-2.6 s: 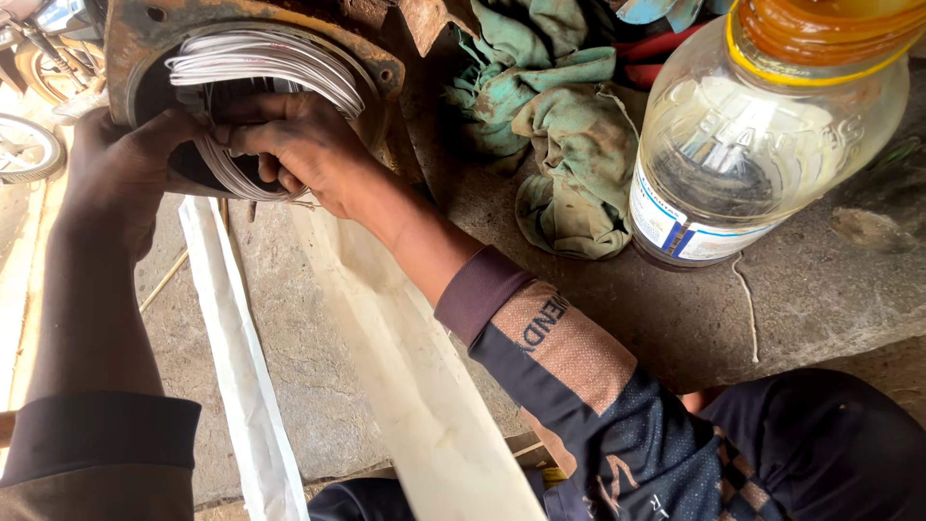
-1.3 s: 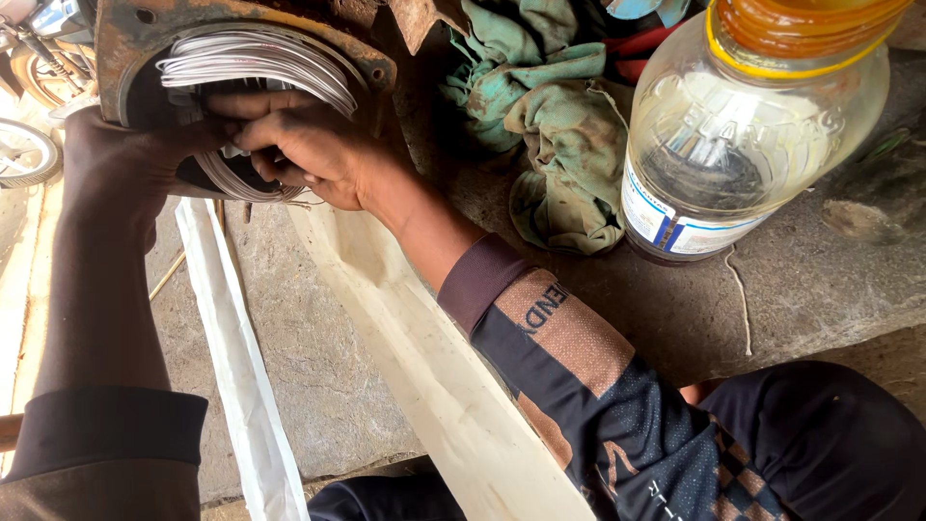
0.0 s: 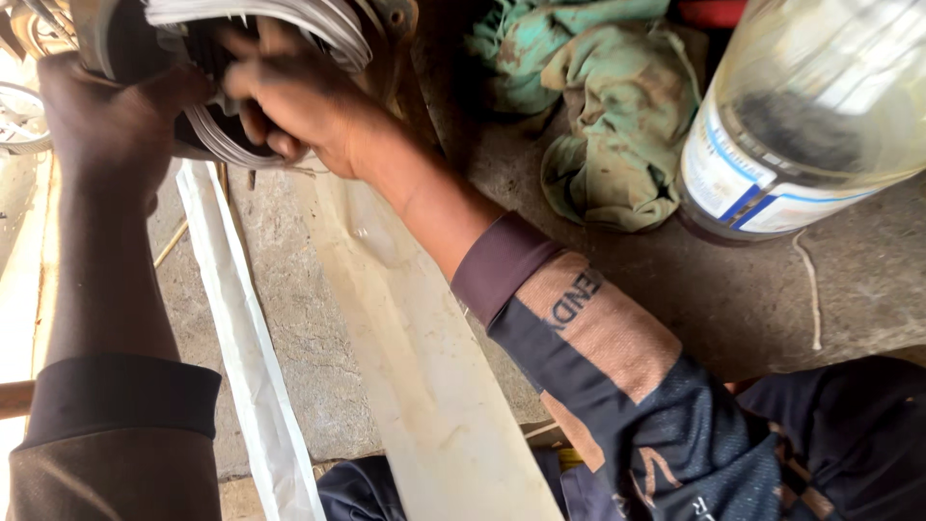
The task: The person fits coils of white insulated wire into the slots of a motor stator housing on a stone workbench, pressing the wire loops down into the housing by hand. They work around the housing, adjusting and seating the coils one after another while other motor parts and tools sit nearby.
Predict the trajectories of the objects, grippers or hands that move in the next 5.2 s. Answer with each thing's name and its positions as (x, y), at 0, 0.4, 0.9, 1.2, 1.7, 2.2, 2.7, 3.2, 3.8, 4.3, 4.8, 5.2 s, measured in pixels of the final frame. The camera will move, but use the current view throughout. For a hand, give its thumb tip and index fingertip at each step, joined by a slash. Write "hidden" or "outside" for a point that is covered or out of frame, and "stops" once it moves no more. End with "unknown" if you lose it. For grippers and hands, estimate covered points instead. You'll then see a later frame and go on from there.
rusty motor stator housing: (239, 43) (233, 30) (234, 23) (232, 28) (227, 18) (243, 6) (251, 25) (232, 47) (242, 44) (262, 65) (277, 68) (283, 76)
white wire coil: (239, 145) (236, 151) (249, 135) (246, 140) (237, 145) (250, 134) (263, 122) (250, 134) (249, 131) (258, 131) stops
translucent insulation strip: (412, 347) (378, 342) (370, 333) (364, 335) (369, 329) (386, 334) (400, 298) (346, 311) (363, 308) (379, 305) (377, 301) (370, 297)
left hand: (201, 83)/(184, 55) (180, 55)/(181, 56) (194, 80)/(185, 49) (199, 86)/(183, 53) (196, 90)/(179, 48) (192, 76)/(178, 55) (212, 76)/(190, 40) (190, 85)/(173, 50) (194, 85)/(187, 54) (195, 83)/(183, 52) (199, 88)/(183, 54) (198, 94)/(186, 59)
right hand: (233, 85)/(225, 28) (188, 79)/(192, 91) outside/(197, 34) outside/(192, 15) outside/(158, 15) (214, 114)/(208, 52) (406, 307)/(389, 283) (385, 348)/(384, 306) (391, 351)/(386, 303) (384, 366)/(379, 305) (387, 367)/(383, 304) (389, 369)/(386, 303)

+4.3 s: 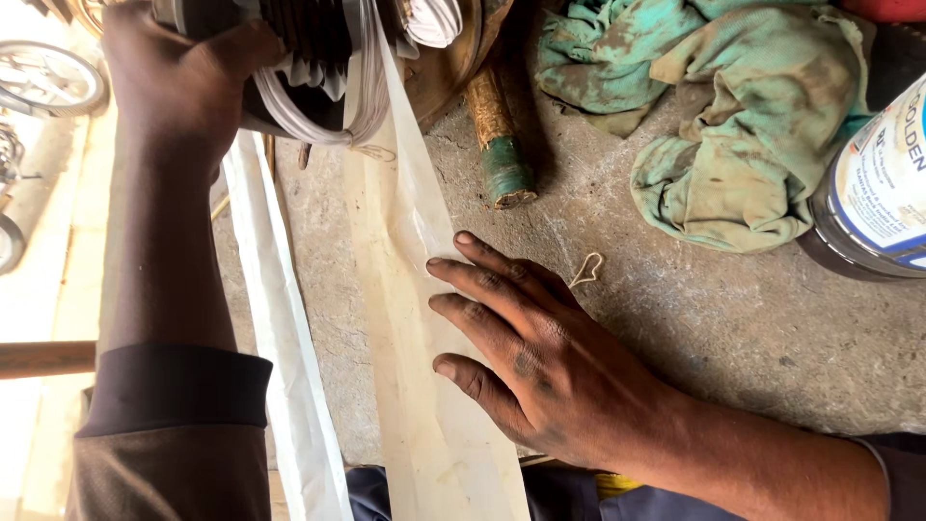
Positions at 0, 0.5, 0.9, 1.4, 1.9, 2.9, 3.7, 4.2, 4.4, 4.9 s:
rusty motor stator housing: (333, 36) (346, 42) (350, 51) (322, 36) (323, 32) outside outside outside (331, 2) (359, 24)
white wire coil: (321, 109) (326, 111) (323, 114) (308, 114) (308, 114) (328, 104) (339, 95) (328, 98) (319, 109) (349, 96)
translucent insulation strip: (420, 304) (418, 300) (411, 295) (390, 312) (386, 313) (423, 308) (433, 302) (427, 312) (411, 308) (446, 295)
left hand: (263, 51)/(252, 16) (264, 57)/(250, 18) (260, 64)/(252, 25) (256, 59)/(239, 17) (256, 61)/(248, 16) (277, 50)/(263, 22) (281, 46)/(270, 16) (276, 51)/(257, 26) (276, 50)/(258, 14) (287, 39)/(267, 15)
right hand: (442, 379)/(440, 310) (446, 381)/(445, 309) (446, 383)/(447, 308) (445, 387)/(442, 306) (445, 388)/(440, 308) (449, 376)/(449, 297) (454, 373)/(451, 293) (452, 377)/(448, 300) (453, 384)/(450, 304) (457, 371)/(451, 292)

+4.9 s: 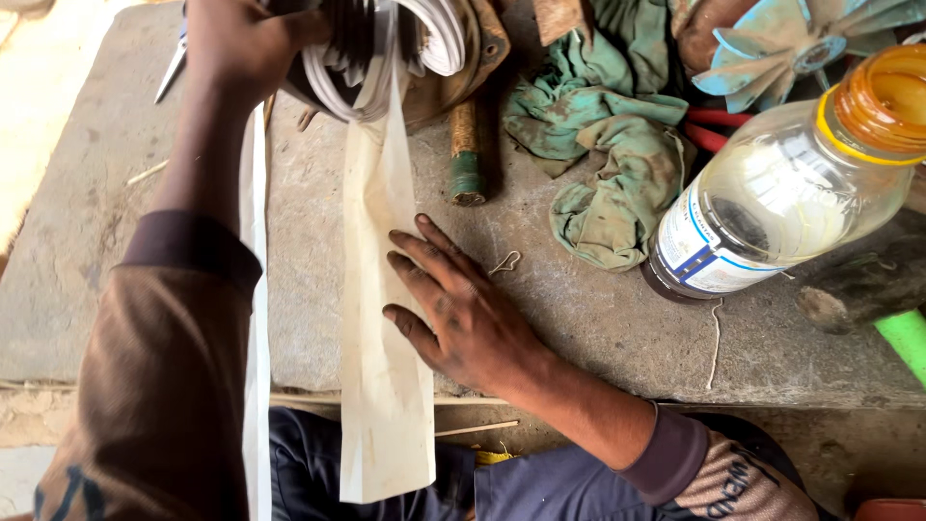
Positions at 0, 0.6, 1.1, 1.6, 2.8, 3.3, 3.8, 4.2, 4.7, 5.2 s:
rusty motor stator housing: (376, 41) (382, 11) (381, 24) (387, 25) outside outside outside outside outside outside
white wire coil: (352, 90) (357, 85) (360, 87) (363, 86) (363, 83) (372, 85) (369, 84) (371, 78) (367, 80) (348, 93)
left hand: (316, 31)/(306, 9) (324, 36)/outside (324, 40)/(312, 4) (328, 36)/(311, 4) (331, 29)/outside (338, 37)/(316, 26) (340, 34)/(316, 22) (340, 31)/(318, 31) (338, 40)/(306, 33) (321, 46)/(311, 8)

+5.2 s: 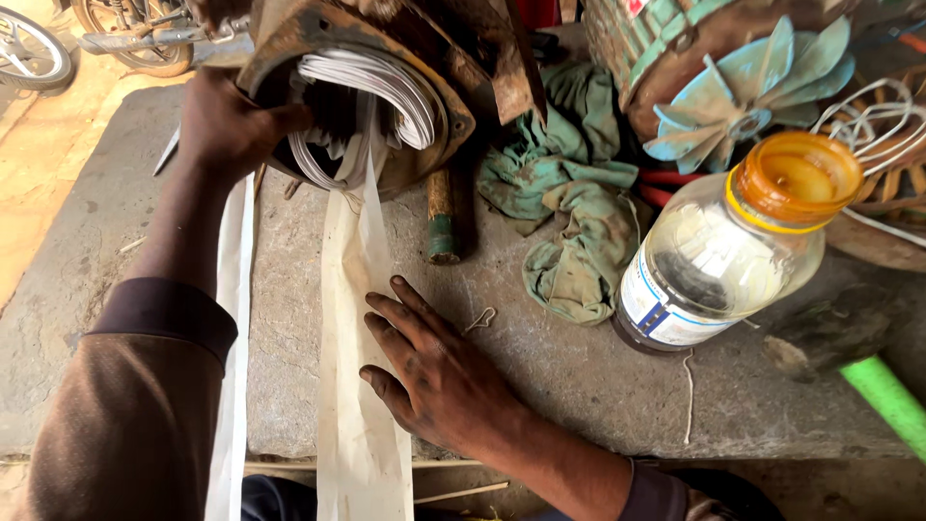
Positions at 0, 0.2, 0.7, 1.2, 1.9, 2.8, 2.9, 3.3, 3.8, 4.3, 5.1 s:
rusty motor stator housing: (362, 65) (358, 79) (347, 72) (350, 82) (346, 40) stops
white wire coil: (330, 159) (323, 163) (294, 163) (304, 164) (322, 109) (330, 108) (330, 103) (329, 111) (334, 115) (320, 114) (309, 130)
translucent insulation strip: (359, 333) (354, 334) (343, 358) (349, 358) (369, 375) (381, 344) stops
left hand: (304, 119)/(296, 87) (293, 118)/(291, 97) (271, 123)/(265, 108) (283, 120)/(281, 103) (381, 184)/(370, 184) (393, 181)/(382, 190) (386, 190)/(380, 190) (391, 174)/(386, 193) (396, 178)/(387, 183) (399, 131)/(385, 120) (372, 114)/(360, 116)
right hand: (364, 381)/(377, 321) (360, 385)/(373, 325) (346, 389)/(358, 328) (353, 391)/(365, 331) (379, 343)/(387, 305) (389, 335)/(394, 300) (392, 332)/(397, 299) (394, 320)/(403, 293) (386, 320)/(399, 291) (393, 328)/(401, 296) (400, 329)/(414, 296)

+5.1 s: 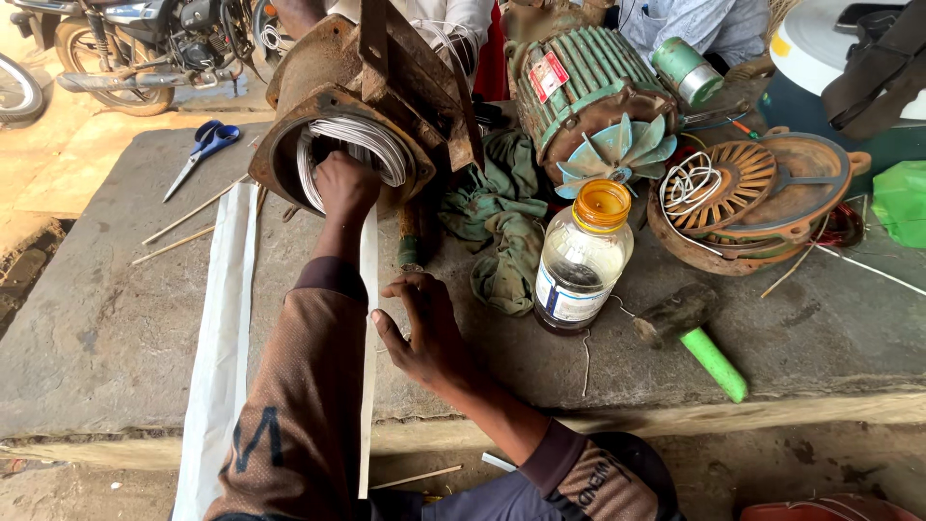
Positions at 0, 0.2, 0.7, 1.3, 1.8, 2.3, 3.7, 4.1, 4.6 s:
left hand: (359, 161)/(349, 162) (359, 157)/(340, 155) (350, 159)/(351, 164) (369, 153)/(365, 139) (353, 153)/(352, 165) (350, 170)/(341, 163) (372, 152)/(346, 138) (358, 159)/(347, 162) (346, 152)/(341, 145)

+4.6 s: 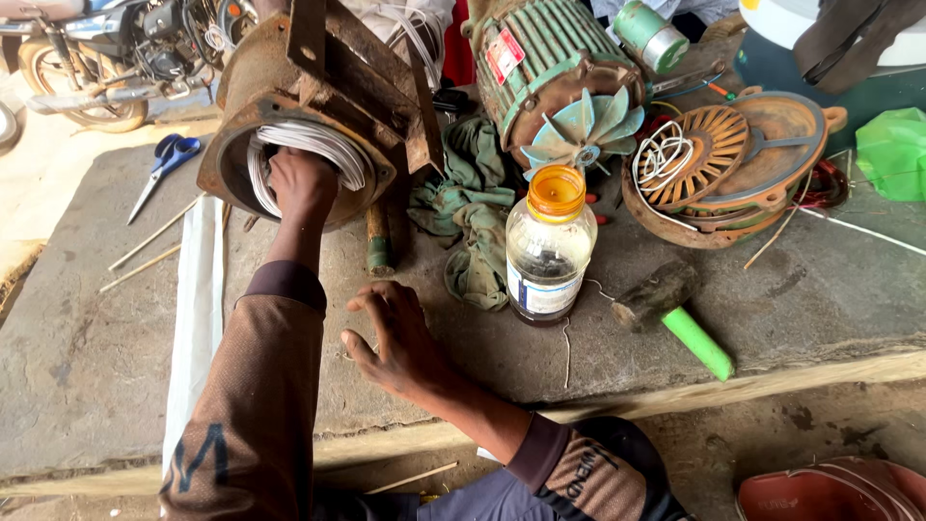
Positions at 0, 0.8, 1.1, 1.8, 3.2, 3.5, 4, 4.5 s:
white wire coil: (259, 174) (261, 173) (260, 174) (262, 169) (294, 156) (295, 156) (300, 155) (303, 172)
translucent insulation strip: (313, 223) (313, 223) (313, 223) hidden (310, 327) (347, 315) (397, 367) (512, 376)
left hand: (306, 155)/(300, 148) (325, 152)/(312, 137) (322, 146)/(311, 134) (319, 174)/(321, 178) (322, 206)/(329, 199) (327, 207)/(331, 206) (333, 207)/(333, 198) (328, 235)/(296, 223)
right hand: (349, 336)/(355, 305) (346, 342)/(352, 308) (339, 343)/(343, 311) (344, 340)/(349, 312) (294, 283)/(285, 284) (335, 309)/(315, 300) (382, 450)/(360, 429) (506, 464)/(518, 416)

